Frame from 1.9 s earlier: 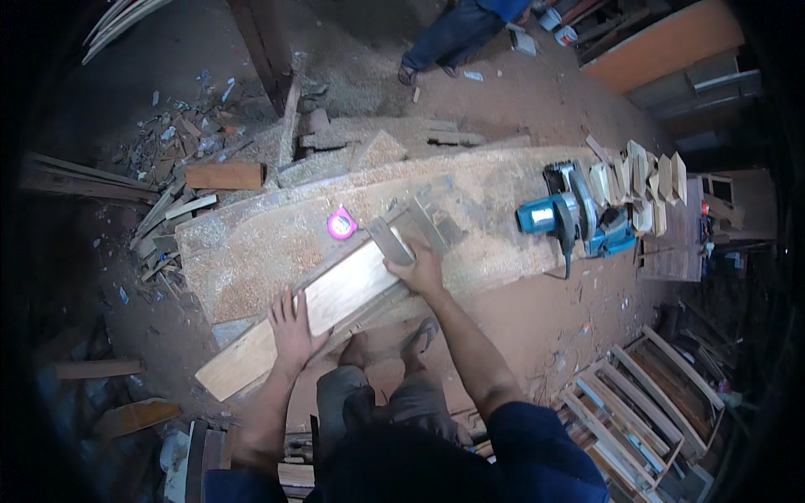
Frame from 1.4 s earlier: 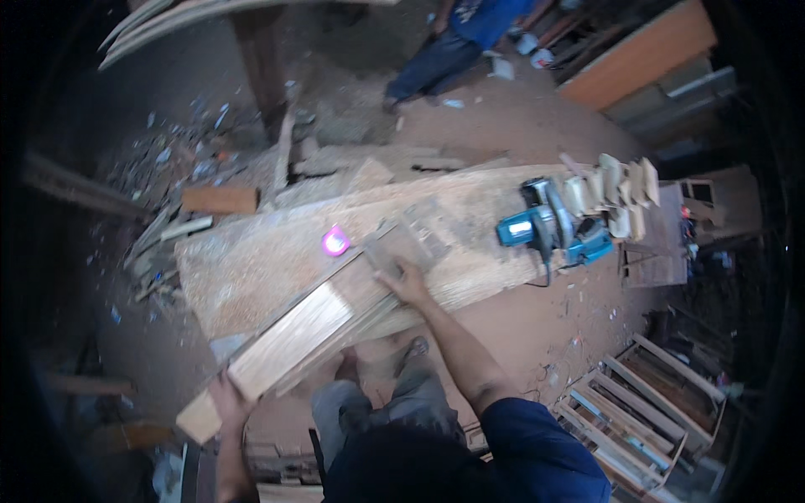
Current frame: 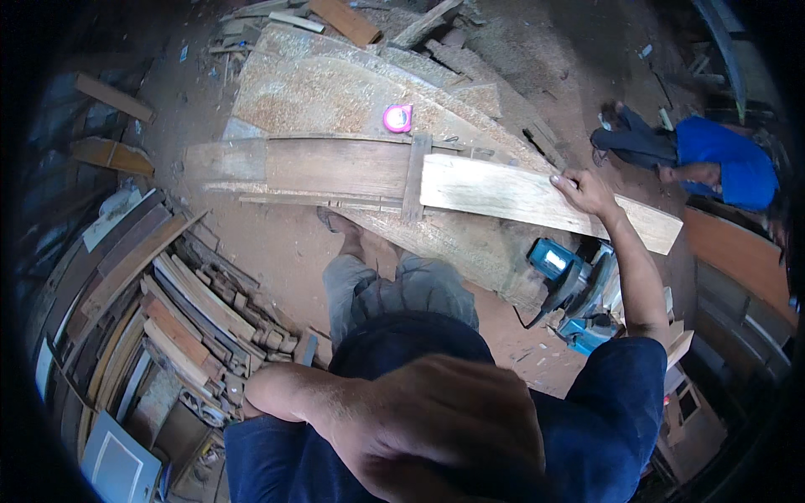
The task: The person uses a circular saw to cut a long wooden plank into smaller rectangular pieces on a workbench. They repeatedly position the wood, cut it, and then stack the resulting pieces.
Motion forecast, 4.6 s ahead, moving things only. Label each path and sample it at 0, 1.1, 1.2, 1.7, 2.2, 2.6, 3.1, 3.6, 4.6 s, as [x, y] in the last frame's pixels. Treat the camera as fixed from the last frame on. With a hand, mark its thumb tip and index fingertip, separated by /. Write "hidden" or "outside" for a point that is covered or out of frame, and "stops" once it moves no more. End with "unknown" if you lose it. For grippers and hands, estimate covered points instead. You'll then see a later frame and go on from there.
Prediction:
long pale wooden plank: [547, 201] [499, 202] [501, 201] [510, 201] [512, 199] [514, 192] [517, 188] stops
teal circular saw: [572, 277] [572, 277] [572, 277] [572, 277] [574, 271] [573, 278] [515, 290] [466, 259] [461, 248]
left hand: [485, 494]/[522, 469] [392, 178]/[394, 179] [392, 178]/[392, 179] [399, 178]/[396, 178] [395, 176]/[392, 175] [395, 174]/[397, 172] [397, 172]/[393, 176] [394, 169]/[392, 151] [397, 171]/[399, 148]
right hand: [555, 179]/[567, 186] [510, 179]/[516, 183] [509, 179]/[517, 183] [516, 177]/[525, 178] [553, 279]/[579, 276] [574, 285]/[582, 285] [524, 336]/[525, 320] [493, 300]/[484, 288] [483, 286]/[478, 281]

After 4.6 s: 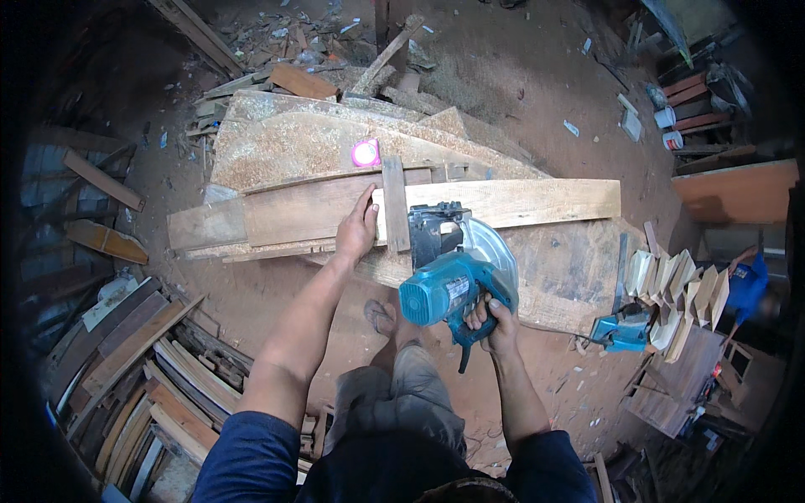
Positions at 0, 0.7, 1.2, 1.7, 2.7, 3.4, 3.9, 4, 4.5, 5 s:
long pale wooden plank: [506, 202] [513, 206] [517, 209] [524, 211] [528, 201] [528, 201] [525, 200] [524, 198] [369, 167] [461, 136]
teal circular saw: [460, 274] [458, 262] [456, 244] [455, 231] [464, 216] [578, 279] stops
short whitish wood block: hidden hidden hidden hidden [373, 212] [339, 220] [352, 213] [349, 214] [249, 239] [246, 234]
left hand: [375, 207]/[372, 184] [378, 209]/[379, 189] [376, 214]/[376, 194] [377, 214]/[378, 195] [369, 210]/[368, 193] [301, 214]/[302, 210] [346, 211]/[330, 193] [338, 208]/[327, 196] [238, 253]/[240, 255] [374, 260]/[368, 222]
right hand: [493, 301]/[487, 299] [494, 290]/[486, 290] [494, 277]/[486, 273] [496, 261]/[486, 260] [491, 250]/[480, 244] [566, 290]/[572, 291] [501, 204]/[500, 206] [513, 199]/[507, 200] [371, 218]/[376, 201] [439, 202]/[455, 180]

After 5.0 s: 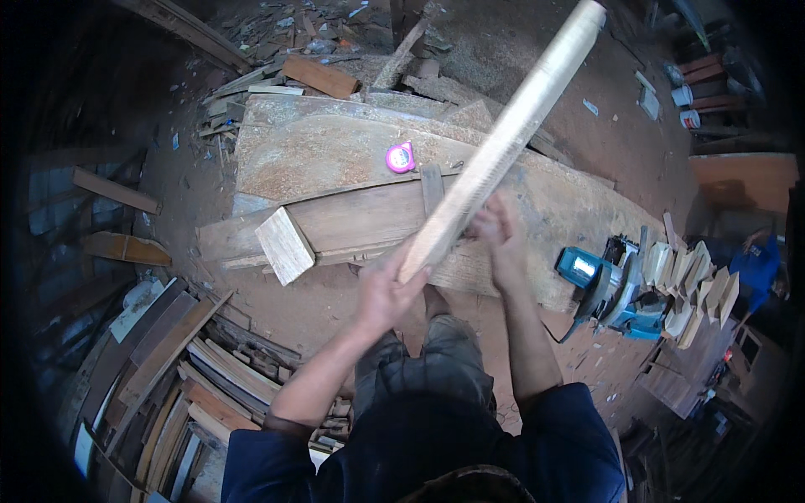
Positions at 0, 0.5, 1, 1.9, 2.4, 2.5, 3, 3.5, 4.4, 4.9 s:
long pale wooden plank: [499, 148] [560, 194] [532, 199] [513, 212] [516, 211] [516, 209] [517, 193] [518, 211] stops
left hand: [422, 275]/[414, 239] [447, 244]/[445, 225] [412, 214]/[412, 211] [407, 218]/[408, 219] [417, 217]/[418, 220] [418, 215]/[418, 218] [415, 204]/[414, 204] [417, 218]/[415, 221] stops
right hand: [483, 221]/[495, 193] [582, 205]/[586, 189] [539, 214]/[545, 198] [526, 225]/[527, 212] [532, 224]/[534, 211] [532, 224]/[535, 210] [533, 206]/[535, 193] [533, 224]/[535, 210] stops

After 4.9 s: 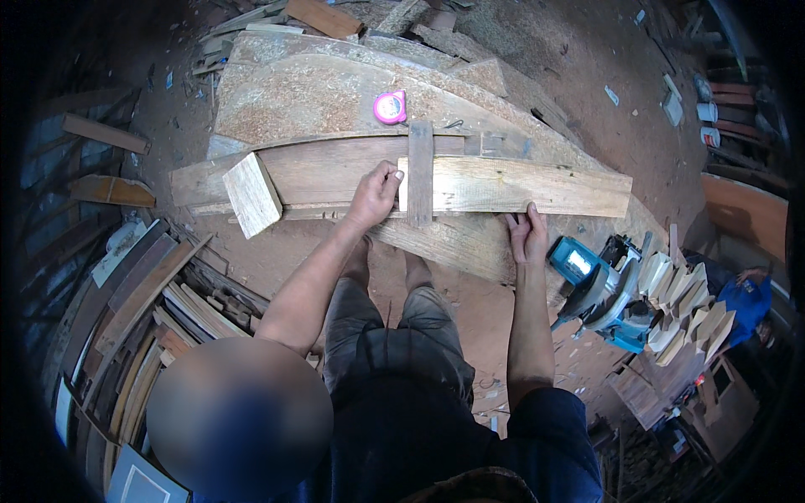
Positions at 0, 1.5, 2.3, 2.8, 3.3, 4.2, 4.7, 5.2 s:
teal circular saw: [599, 280] [599, 280] [599, 280] [599, 280] [596, 278] [542, 290] [481, 265] [477, 259]
left hand: [400, 174]/[397, 179] [403, 175]/[400, 182] [402, 175]/[396, 182] [403, 176]/[399, 183] [396, 176]/[392, 168] [394, 169]/[397, 146] stops
right hand: [531, 206]/[534, 191] [533, 207]/[536, 191] [532, 207]/[535, 192] [533, 207]/[536, 193] [546, 267]/[568, 260] [549, 337]/[561, 320] [495, 311]/[498, 293] [489, 308]/[495, 294]

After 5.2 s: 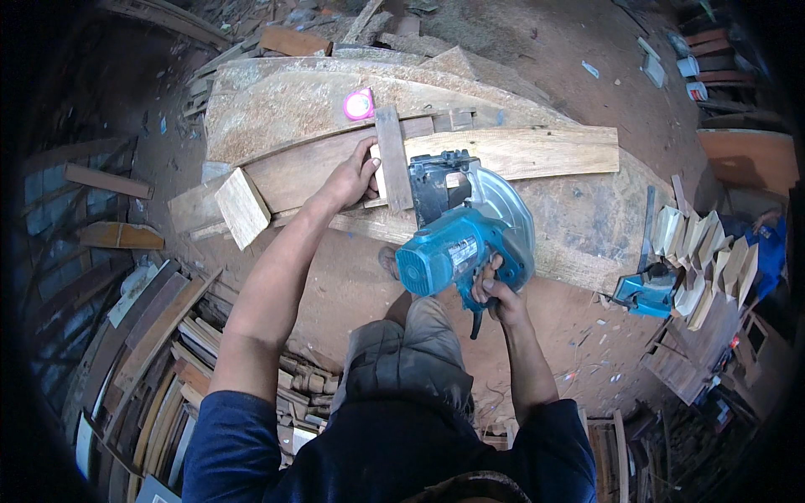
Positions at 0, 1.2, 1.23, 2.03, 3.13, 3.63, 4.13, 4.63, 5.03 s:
long pale wooden plank: [503, 152] [525, 153] [524, 152] [537, 153] [528, 151] [528, 151] [527, 147] [303, 92] [287, 92]
teal circular saw: [467, 234] [465, 201] [464, 200] [458, 186] [571, 242] [592, 235] stops
short yellowish wood block: hidden hidden hidden hidden [368, 170] [323, 178] [311, 181] [306, 199] [290, 194]
left hand: [377, 160]/[378, 143] [379, 165]/[379, 147] [379, 165]/[379, 147] [377, 168]/[377, 150] [337, 169]/[338, 153] [288, 187]/[283, 172] [276, 191]/[276, 185] [263, 190]/[275, 192] [255, 184]/[271, 188]
right hand: [488, 284]/[492, 269] [492, 245]/[496, 227] [492, 243]/[496, 226] [490, 225]/[485, 205] [578, 282]/[584, 263] [548, 232]/[583, 225] [523, 158]/[524, 153] [320, 80]/[327, 62] [291, 175]/[306, 164]

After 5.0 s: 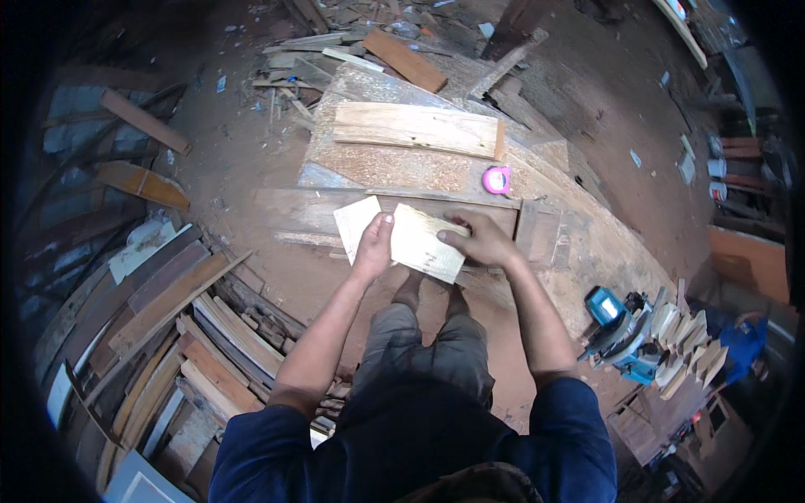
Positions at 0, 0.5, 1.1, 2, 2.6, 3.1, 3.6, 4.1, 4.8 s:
short yellowish wood block: [428, 243] [531, 251] [547, 238] [535, 236] [529, 232] [528, 228] [533, 231] stops
left hand: [390, 219]/[401, 227] [431, 231]/[434, 229] [538, 235]/[507, 216] [526, 228]/[503, 213] [499, 214]/[495, 214] [498, 211]/[493, 210] [503, 214]/[500, 214] stops
right hand: [442, 231]/[446, 219] [546, 265]/[558, 244] [562, 231]/[562, 218] [544, 224]/[540, 217] [541, 216]/[545, 207] [539, 212]/[537, 214] [545, 216]/[543, 216] [547, 219]/[546, 220] [548, 218]/[548, 223]

